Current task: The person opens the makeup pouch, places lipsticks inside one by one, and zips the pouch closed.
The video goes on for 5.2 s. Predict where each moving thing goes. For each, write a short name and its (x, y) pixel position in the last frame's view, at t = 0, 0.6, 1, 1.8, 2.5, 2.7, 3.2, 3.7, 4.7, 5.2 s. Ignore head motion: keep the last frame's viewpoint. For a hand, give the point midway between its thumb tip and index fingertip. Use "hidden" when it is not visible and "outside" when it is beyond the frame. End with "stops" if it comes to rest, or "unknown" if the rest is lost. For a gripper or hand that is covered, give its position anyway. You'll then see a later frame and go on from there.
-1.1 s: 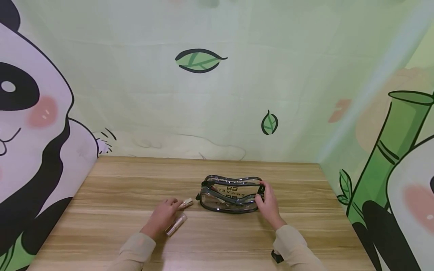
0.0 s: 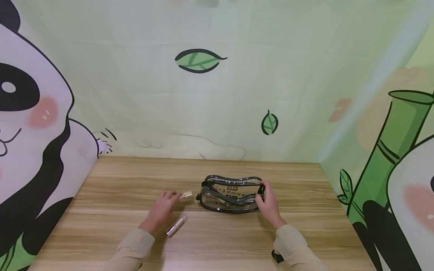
gold lipstick tube: (184, 196) (185, 190) (187, 187) (192, 182) (205, 180) (210, 181) (220, 183) (226, 186) hidden hidden
left hand: (177, 195) (177, 188) (180, 186) (186, 181) (197, 178) (200, 178) (209, 179) (213, 182) stops

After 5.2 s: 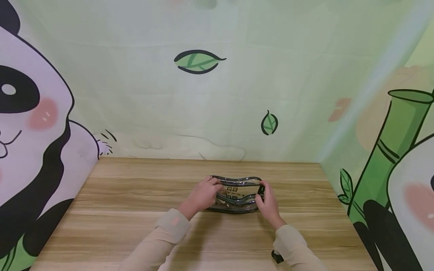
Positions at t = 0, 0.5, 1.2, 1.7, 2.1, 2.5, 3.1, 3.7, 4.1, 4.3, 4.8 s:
left hand: (216, 185) (216, 184) (217, 184) (215, 183) (211, 183) (206, 185) (199, 190) (191, 196) (188, 201) (186, 203) (182, 211)

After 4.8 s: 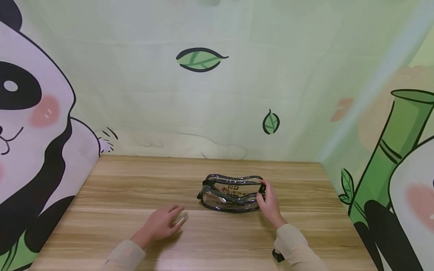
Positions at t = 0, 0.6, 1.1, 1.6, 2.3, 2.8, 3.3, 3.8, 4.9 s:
silver-pink lipstick tube: (179, 222) (178, 223) (179, 224) (179, 223) (181, 215) (181, 209) (180, 203) (182, 198) (198, 188)
left hand: (183, 210) (181, 215) (180, 216) (179, 216) (177, 210) (177, 204) (178, 199) (179, 194) (193, 187)

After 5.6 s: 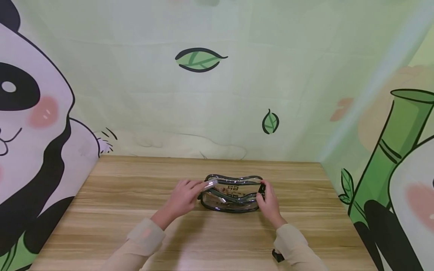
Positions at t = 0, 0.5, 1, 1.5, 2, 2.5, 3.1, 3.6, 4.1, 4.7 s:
silver-pink lipstick tube: (210, 185) (215, 184) (221, 183) (228, 185) (230, 188) (233, 189) hidden hidden hidden hidden
left hand: (202, 183) (208, 181) (211, 181) (218, 183) (221, 186) (225, 187) (225, 187) (225, 187) (224, 186) (227, 183)

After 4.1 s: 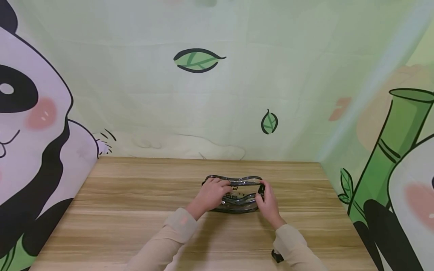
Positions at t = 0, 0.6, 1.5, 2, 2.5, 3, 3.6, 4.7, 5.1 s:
right hand: (253, 182) (253, 181) (259, 178) (260, 182) (260, 186) stops

